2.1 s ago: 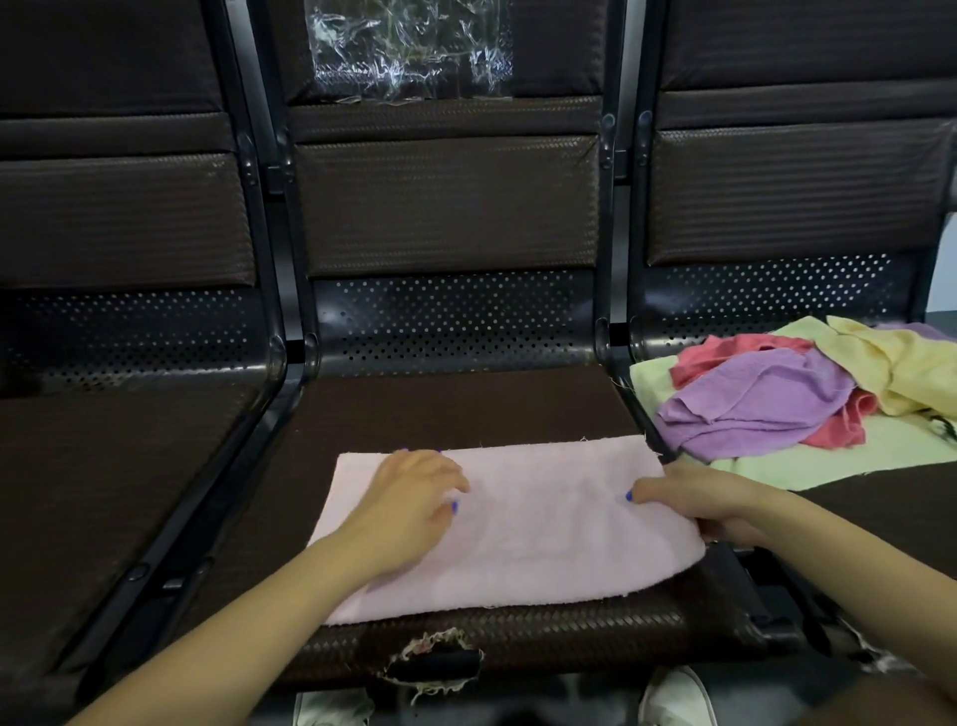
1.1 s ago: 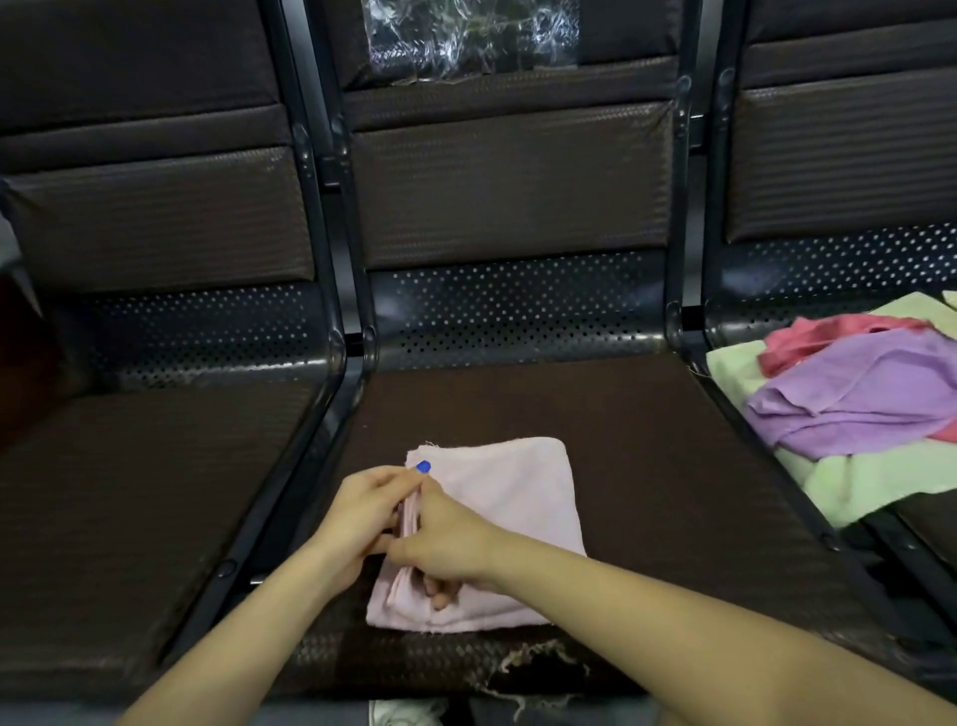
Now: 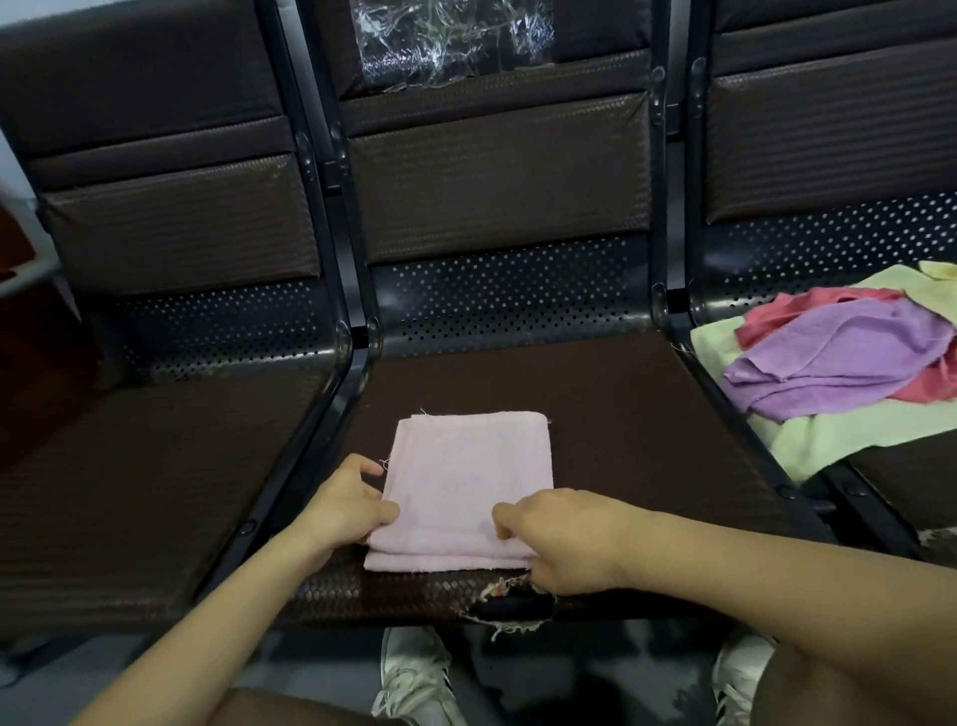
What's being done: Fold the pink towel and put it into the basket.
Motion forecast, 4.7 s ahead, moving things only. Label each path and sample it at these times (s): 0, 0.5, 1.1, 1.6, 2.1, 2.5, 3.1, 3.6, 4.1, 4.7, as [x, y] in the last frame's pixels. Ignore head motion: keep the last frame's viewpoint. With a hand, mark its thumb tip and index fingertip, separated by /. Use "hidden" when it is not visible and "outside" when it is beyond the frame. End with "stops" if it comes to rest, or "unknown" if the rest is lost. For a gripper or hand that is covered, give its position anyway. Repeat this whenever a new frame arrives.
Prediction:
pink towel: [465, 489] [465, 488] [470, 475] [465, 468] [482, 467] [483, 469] [756, 452] hidden outside outside
left hand: [392, 512]/[382, 472] [404, 563]/[424, 516] [409, 478]/[412, 464] [416, 444]/[387, 415] [422, 463]/[448, 453] [499, 452]/[469, 456] [726, 498]/[712, 377] outside outside outside
right hand: [538, 557]/[503, 530] [547, 543]/[523, 529] [518, 456]/[541, 468] [524, 426]/[528, 414] [523, 424]/[557, 418] [508, 410]/[529, 406] [692, 419]/[694, 363] outside outside outside

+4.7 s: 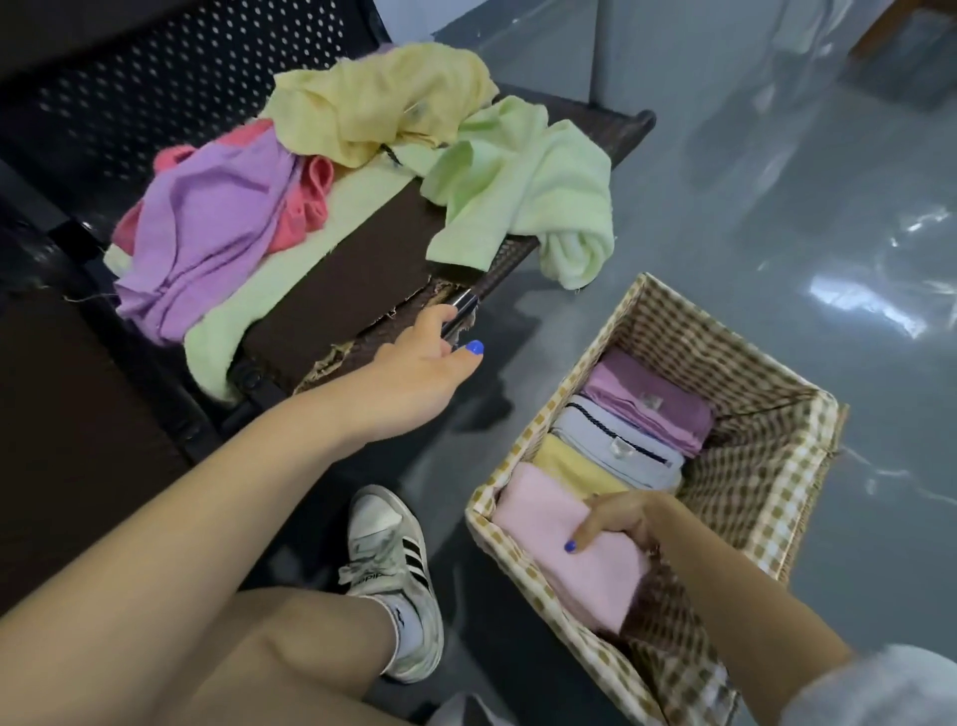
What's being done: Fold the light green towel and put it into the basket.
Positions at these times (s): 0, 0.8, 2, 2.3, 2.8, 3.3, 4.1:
pink towel: [568, 548] [456, 609] hidden hidden hidden hidden hidden
light green striped towel: [520, 187] [514, 170] outside outside outside outside outside
left hand: [476, 341]/[458, 300] [238, 251]/[260, 238] outside outside outside outside outside
right hand: [570, 571]/[557, 551] [402, 212]/[460, 162] unknown

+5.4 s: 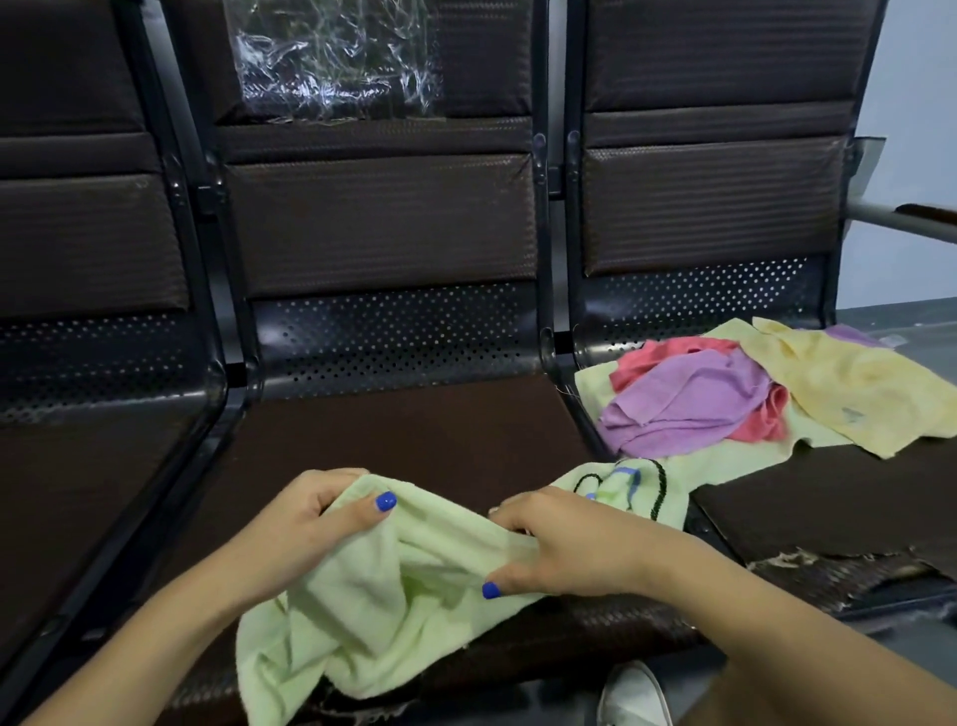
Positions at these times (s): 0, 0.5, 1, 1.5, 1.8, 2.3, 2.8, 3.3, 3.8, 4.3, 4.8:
light green striped towel: [426, 576] [411, 551] [400, 506] [438, 523] [457, 615] [442, 632] [439, 601] [456, 601] [457, 609] [480, 542] [484, 508]
left hand: [400, 499]/[409, 514] [384, 411]/[402, 454] [215, 387]/[240, 400] [402, 465]/[421, 482] [502, 579]/[487, 595] [491, 607]/[501, 541] [485, 554]/[461, 525] [503, 518]/[487, 510] [507, 512]/[487, 527] [417, 498]/[400, 521] [77, 541]/[153, 440]
right hand: [473, 583]/[502, 572] [519, 550]/[564, 553] [608, 459]/[597, 479] [632, 411]/[602, 423] [497, 524]/[486, 532] [472, 619]/[454, 507] [461, 544]/[452, 473] [446, 489]/[499, 522] [474, 496]/[485, 517] [664, 353]/[638, 371] [920, 158]/[880, 218]

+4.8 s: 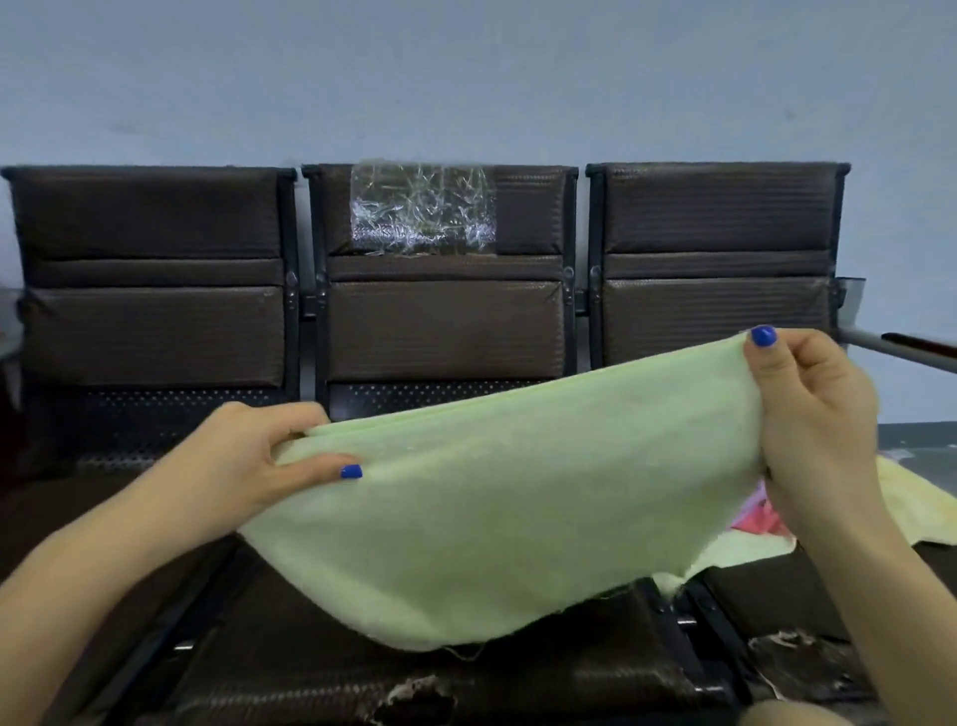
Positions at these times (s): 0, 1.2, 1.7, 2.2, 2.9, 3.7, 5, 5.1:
light green striped towel: [523, 494] [461, 530] [460, 555] [457, 533] [454, 535] [474, 609] stops
left hand: [348, 471]/[336, 449] [348, 449]/[362, 434] [358, 472]/[362, 447] [376, 650]/[382, 593] [323, 583]/[353, 571] [289, 633]/[334, 607] [329, 562]/[308, 575] [328, 564]/[311, 573]
right hand: [760, 321]/[743, 350] [548, 432]/[550, 451] [523, 470]/[533, 460] [540, 618]/[525, 586] [586, 556]/[562, 537] [650, 584]/[609, 580] [591, 544]/[606, 551] [590, 541]/[606, 550]

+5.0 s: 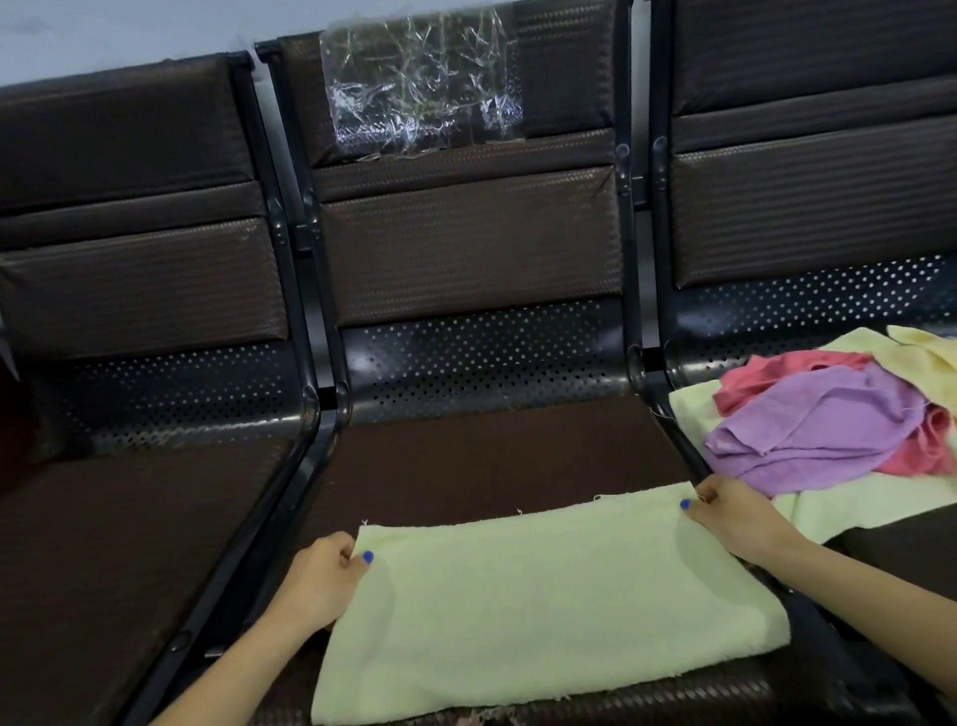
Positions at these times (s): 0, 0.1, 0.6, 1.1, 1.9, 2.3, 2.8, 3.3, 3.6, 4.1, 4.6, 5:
light green striped towel: [541, 602] [540, 603] [560, 601] [559, 591] [444, 603] [438, 609] [430, 615] [429, 615] [434, 607] [501, 489] [560, 611] [570, 592]
left hand: [366, 548]/[342, 569] [364, 551]/[345, 564] [525, 544]/[532, 531] [489, 546]/[474, 507] [354, 559]/[348, 596] [373, 547]/[376, 561] [356, 544]/[350, 570] [363, 537]/[340, 566] [410, 571]/[407, 579] [466, 525]/[465, 479] [545, 657]/[539, 613] [517, 550]/[494, 541]
right hand: [683, 505]/[707, 516] [681, 501]/[707, 515] [669, 525]/[687, 543] [694, 537]/[682, 548] [348, 601]/[350, 563] [337, 651]/[360, 577] [428, 609]/[414, 568] [415, 632]/[407, 615] [484, 563]/[497, 562] [579, 518]/[552, 465] [632, 644]/[591, 584] [601, 551]/[614, 582]

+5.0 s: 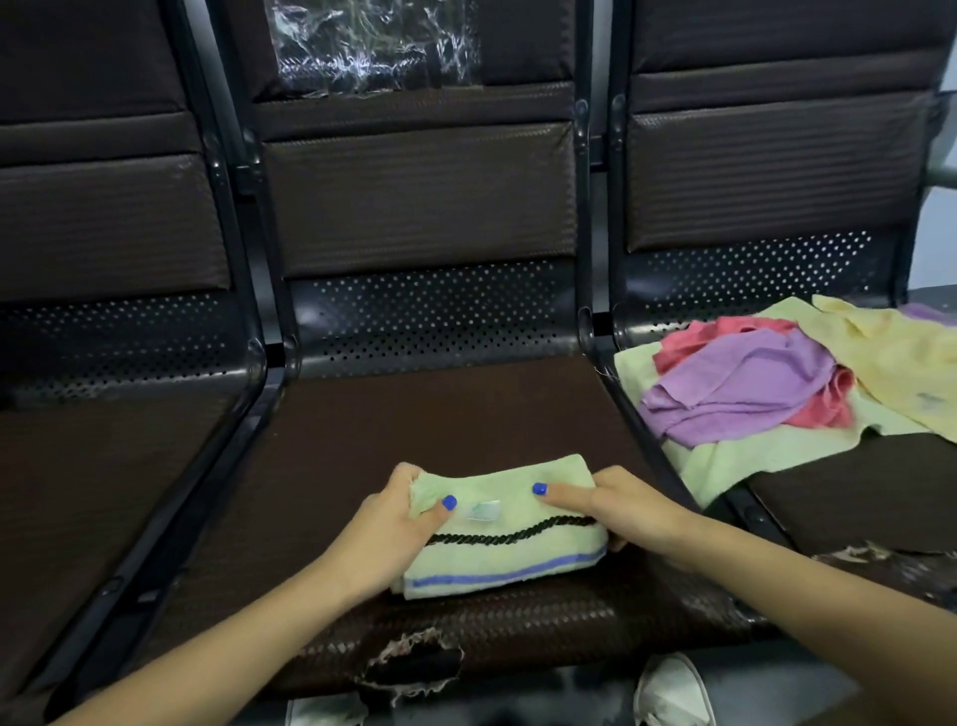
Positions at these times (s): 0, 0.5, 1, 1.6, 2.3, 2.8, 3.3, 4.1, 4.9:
light green striped towel: [501, 528] [493, 548] [488, 543] [575, 523] [616, 532] [599, 494] [536, 440] outside outside
left hand: [454, 491]/[433, 484] [444, 510]/[414, 545] [458, 521]/[442, 449] [597, 509]/[586, 465] [575, 465]/[616, 475] [655, 490]/[610, 425] [513, 365]/[542, 377] outside outside
right hand: [531, 489]/[543, 518] [519, 494]/[559, 512] [516, 497]/[547, 485] [571, 475]/[587, 425] [605, 414]/[637, 328] [610, 364]/[620, 345] [518, 423]/[509, 413] outside outside

